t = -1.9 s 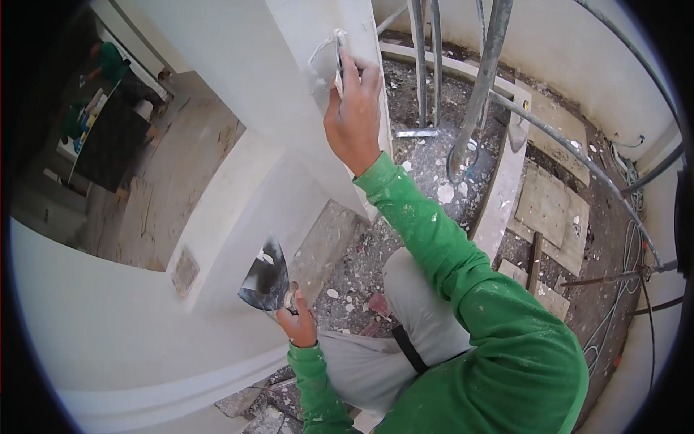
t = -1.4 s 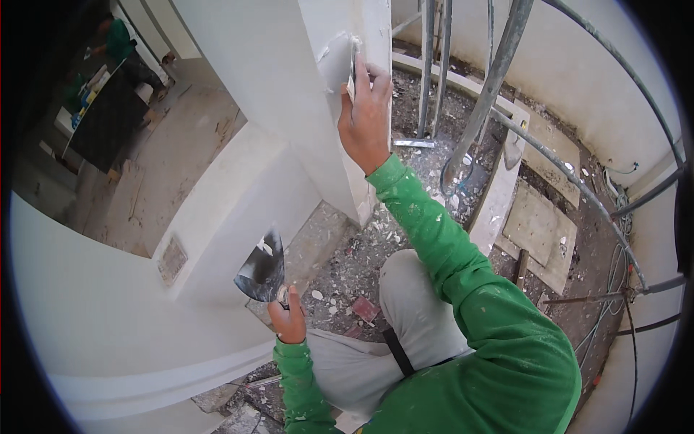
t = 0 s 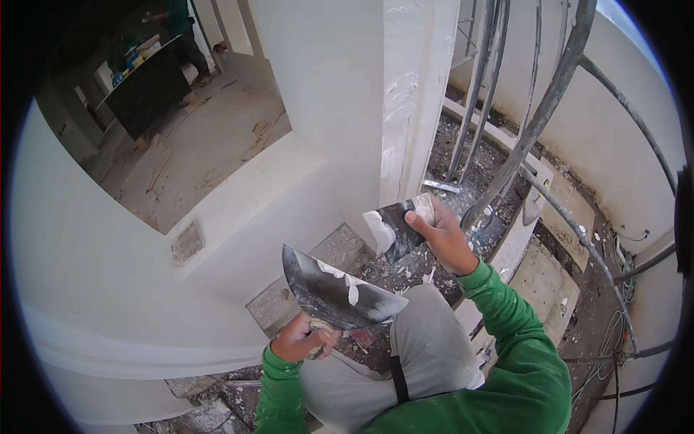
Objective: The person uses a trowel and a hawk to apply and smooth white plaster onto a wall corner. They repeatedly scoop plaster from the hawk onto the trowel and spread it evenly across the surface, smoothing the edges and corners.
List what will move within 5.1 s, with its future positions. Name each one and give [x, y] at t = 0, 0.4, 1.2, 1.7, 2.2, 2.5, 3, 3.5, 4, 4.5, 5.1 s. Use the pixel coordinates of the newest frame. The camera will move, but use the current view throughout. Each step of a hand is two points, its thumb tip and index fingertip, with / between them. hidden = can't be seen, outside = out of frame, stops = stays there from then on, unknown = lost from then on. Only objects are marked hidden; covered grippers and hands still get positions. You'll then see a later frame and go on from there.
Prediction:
wide metal putty knife with handle: [336, 297] [325, 290] [319, 263] [323, 254] [319, 253] [321, 253] [312, 258] [332, 264] [344, 283] [340, 282] [345, 276]
small rectangular metal scraper: [399, 227] [369, 256] [413, 89] [449, 64] [415, 115] [436, 47] [418, 57] [416, 176] [404, 176] [422, 15] [423, 188]
left hand: [328, 335]/[338, 314] [312, 327]/[330, 300] [319, 300]/[324, 285] [323, 290]/[326, 281] [322, 289]/[324, 284] [325, 289]/[327, 284] [316, 292]/[321, 282] [327, 304]/[337, 285] [326, 323]/[349, 310] [329, 322]/[344, 307] [331, 317]/[349, 298]
right hand: [409, 219]/[408, 210] [393, 266]/[380, 241] [428, 118]/[411, 82] [461, 91]/[446, 57] [430, 140]/[411, 107] [461, 79]/[435, 40] [444, 85]/[415, 49] [424, 197]/[413, 171] [437, 197]/[404, 172] [444, 53]/[420, 10] [428, 208]/[418, 178]

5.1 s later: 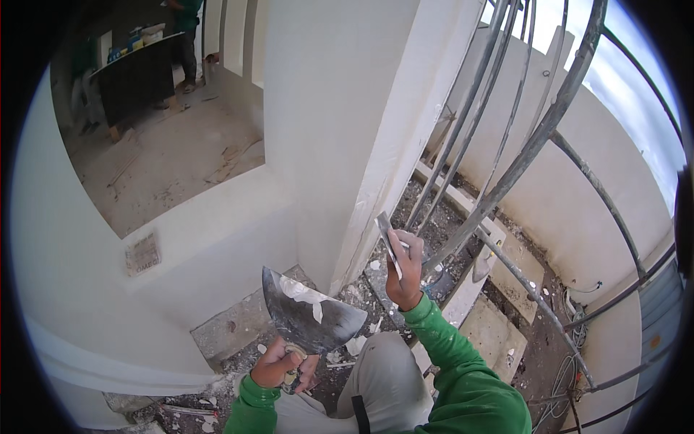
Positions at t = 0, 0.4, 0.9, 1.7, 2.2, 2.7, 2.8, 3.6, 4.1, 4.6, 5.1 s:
wide metal putty knife with handle: [308, 317] [296, 321] [302, 307] [307, 312] [315, 314] [286, 264] [270, 259] [327, 299] [322, 297] stops
small rectangular metal scraper: [388, 241] [343, 275] outside [367, 218] [340, 296] [345, 257] [347, 264] outside outside [405, 121] [398, 191]
left hand: [294, 354]/[309, 338] [282, 358]/[302, 338] [288, 347]/[303, 330] [294, 349]/[306, 336] [289, 345]/[306, 336] [299, 321]/[295, 308] [288, 316]/[284, 302] [329, 342]/[328, 336] [324, 337]/[324, 332] stops
right hand: [390, 260]/[386, 231] [367, 285]/[345, 259] [471, 27]/outside [377, 238]/[366, 212] [352, 309]/[331, 291] [370, 281]/[342, 271] [372, 278]/[343, 270] [471, 17]/outside [491, 13]/outside [416, 155]/[408, 110] [411, 214]/[399, 181]

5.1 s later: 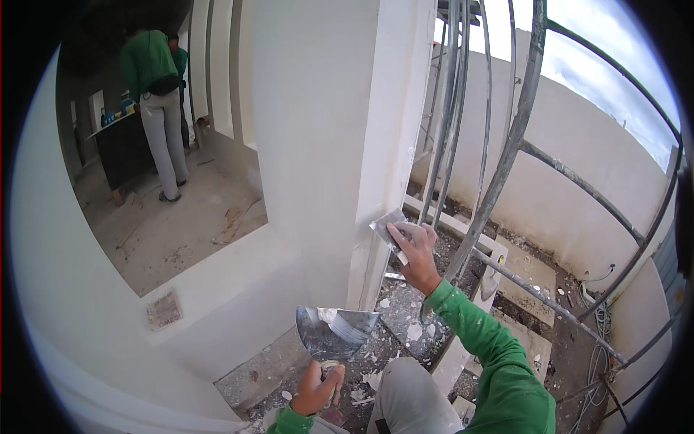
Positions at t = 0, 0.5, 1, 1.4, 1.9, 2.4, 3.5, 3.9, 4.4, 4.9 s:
wide metal putty knife with handle: [334, 333] [337, 333] [332, 335] [341, 342] [343, 344] [340, 342] [331, 347] [348, 357] [326, 351] [343, 342]
small rectangular metal scraper: [390, 232] [383, 224] [376, 215] [387, 287] [413, 128] [410, 59] [355, 329] [383, 355] [399, 329] [382, 345]
left hand: [340, 369]/[339, 366] [342, 370]/[342, 359] [340, 370]/[337, 357] [333, 374]/[343, 357] [332, 379]/[343, 357] [334, 379]/[342, 358] [317, 375]/[332, 358] [311, 369]/[334, 347] [308, 377]/[321, 386] [316, 377]/[325, 381]
right hand: [406, 250]/[389, 223] [423, 31]/outside [386, 238]/[373, 208] [388, 305]/[381, 278] [432, 152]/[417, 118] [417, 64]/[403, 34] [375, 335]/[356, 314] [376, 343]/[362, 342] [391, 350]/[388, 319] [369, 351]/[360, 324]

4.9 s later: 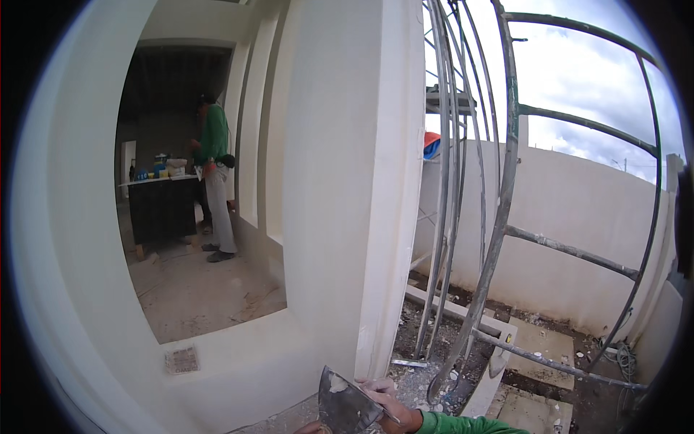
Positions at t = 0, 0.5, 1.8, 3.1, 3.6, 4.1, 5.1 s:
wide metal putty knife with handle: [345, 405] [380, 421] [330, 426] [293, 420] [274, 412] [253, 419] [324, 433]
small rectangular metal scraper: [376, 399] [399, 398] [382, 402] [340, 410] [387, 325] [368, 324] [352, 424]
left hand: [317, 432]/outside outside outside [286, 430]/[290, 408] [279, 428]/[273, 416] outside/[260, 429] outside
right hand: [365, 406]/[358, 381] [378, 377]/[365, 385] [385, 414]/[377, 391] [353, 398]/[342, 402] [385, 335]/[389, 324] [353, 345]/[374, 323] [353, 423]/[344, 400]

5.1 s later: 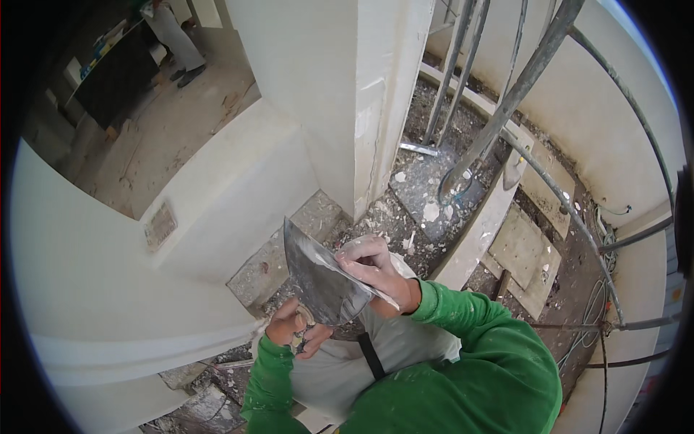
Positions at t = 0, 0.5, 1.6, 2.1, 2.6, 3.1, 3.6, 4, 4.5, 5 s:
wide metal putty knife with handle: [323, 282] [293, 224] [310, 273] [327, 271] [303, 245] [325, 239] [288, 281] [275, 253] [171, 48] hidden
small rectangular metal scraper: [356, 278] [363, 212] [447, 141] [394, 172] [395, 110] [383, 106] [382, 84] [386, 14] hidden hidden
left hand: [294, 302]/[315, 307] [326, 276]/[320, 282] [312, 306]/[303, 314] [320, 310]/[322, 307] [307, 285]/[309, 272] [327, 280]/[329, 279] [301, 345]/[301, 366] [279, 391]/[297, 378] unknown
right hand: [358, 272]/[342, 240] [381, 232]/[368, 221] [460, 132]/[448, 118] [399, 164]/[401, 156] [413, 105]/[406, 103] [400, 95]/[392, 95] [398, 80]/[401, 77] [404, 11]/[406, 6] unknown

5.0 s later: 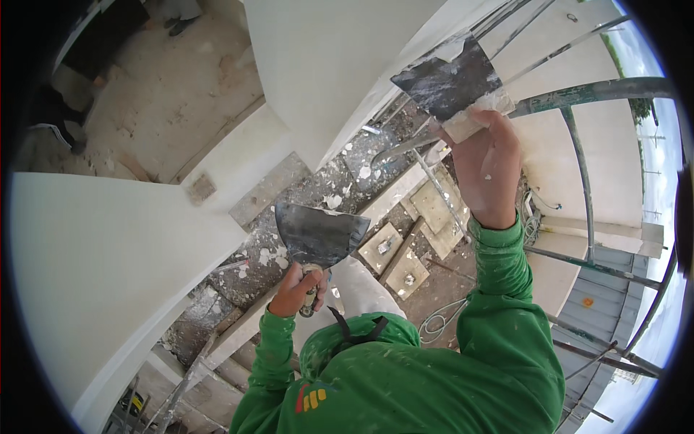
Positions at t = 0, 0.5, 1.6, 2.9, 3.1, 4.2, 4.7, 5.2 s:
wide metal putty knife with handle: [319, 235] [319, 256] [295, 275] [349, 303] [342, 314] [279, 290] [277, 286] [290, 294]
small rectangular metal scraper: [453, 87] [369, 187] [351, 131] [466, 314] [367, 241] [335, 151] [362, 119] [438, 51]
left hand: [316, 270]/[320, 268] [312, 292]/[321, 276] [302, 311]/[299, 293] [314, 353]/[346, 318] [313, 360]/[334, 317] [297, 319]/[287, 299] [288, 328]/[283, 296] [293, 340]/[301, 309]
right hand: [478, 124]/[471, 114] [374, 199]/[368, 187] [363, 128]/[361, 125] [463, 329]/[484, 306] [387, 265]/[374, 240] [341, 148]/[338, 145] [380, 115]/[377, 113] [452, 57]/[449, 30]

